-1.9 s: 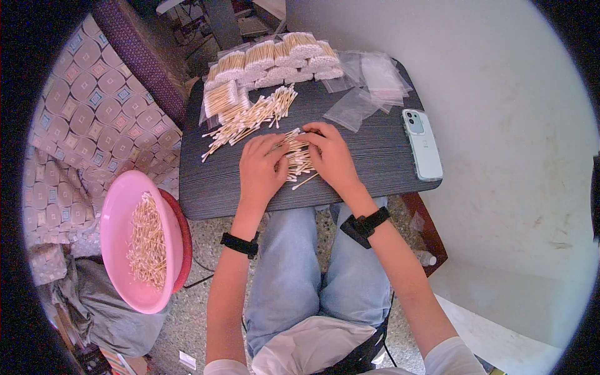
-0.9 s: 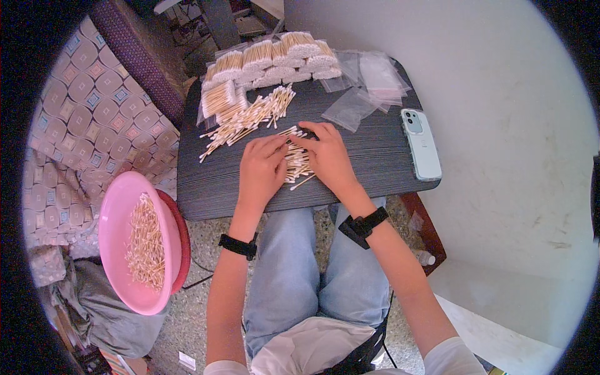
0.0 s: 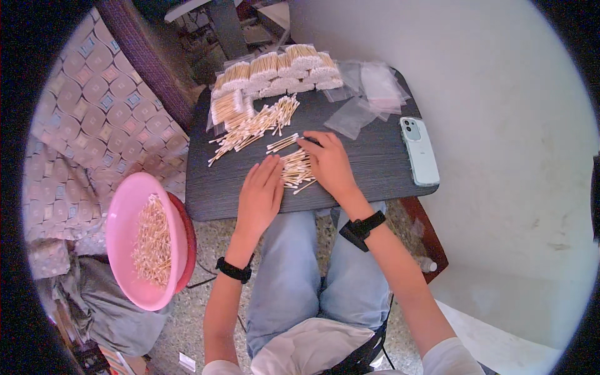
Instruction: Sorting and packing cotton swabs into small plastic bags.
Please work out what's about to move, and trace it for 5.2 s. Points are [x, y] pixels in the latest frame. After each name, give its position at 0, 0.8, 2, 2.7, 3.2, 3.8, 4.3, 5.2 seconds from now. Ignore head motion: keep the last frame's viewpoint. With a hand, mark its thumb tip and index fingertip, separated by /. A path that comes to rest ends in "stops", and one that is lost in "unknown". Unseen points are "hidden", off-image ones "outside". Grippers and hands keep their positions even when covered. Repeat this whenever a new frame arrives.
left hand: [280, 181]/[281, 161] [285, 171]/[287, 155] [282, 169]/[282, 158] [272, 162]/[268, 153] [280, 164]/[280, 147] [285, 170]/[287, 156] [283, 167]/[282, 155] [285, 169]/[287, 156]
right hand: [309, 153]/[301, 141] [308, 149]/[305, 144] [307, 156]/[303, 150] [318, 148]/[316, 145] [310, 151]/[306, 146] [320, 150]/[313, 142] [325, 149]/[318, 142] [315, 153]/[307, 148]

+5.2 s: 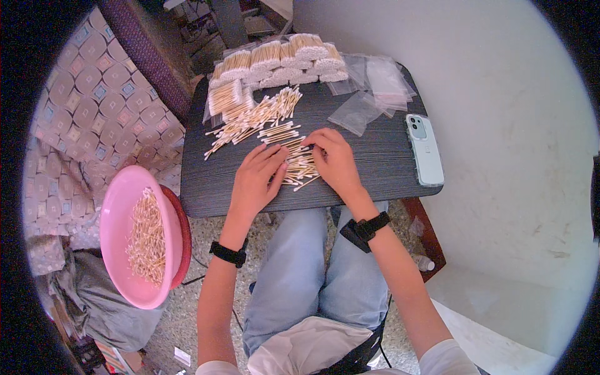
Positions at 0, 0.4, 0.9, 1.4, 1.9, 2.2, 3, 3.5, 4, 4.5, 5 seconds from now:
left hand: [284, 164]/[287, 151] [275, 159]/[277, 149] [279, 166]/[279, 160] [282, 166]/[280, 163] [280, 163]/[280, 153] [282, 162]/[283, 148] [287, 170]/[290, 153] [287, 169]/[290, 154] [285, 166]/[286, 155] [284, 166]/[284, 156] [280, 163]/[279, 153]
right hand: [315, 148]/[308, 143] [320, 141]/[311, 131] [308, 150]/[303, 142] [305, 157]/[299, 154] [306, 151]/[296, 145] [312, 149]/[300, 136] [310, 148]/[306, 143] [304, 151]/[307, 146] [307, 150]/[310, 147] stops

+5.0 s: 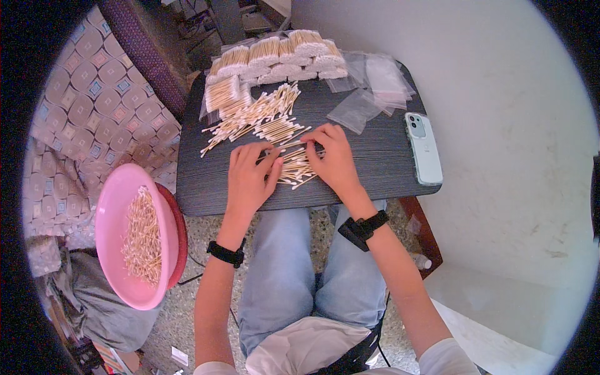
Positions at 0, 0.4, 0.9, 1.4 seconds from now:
left hand: [279, 161]/[278, 150] [262, 152]/[256, 159] [261, 153]/[261, 156] [278, 165]/[278, 157]

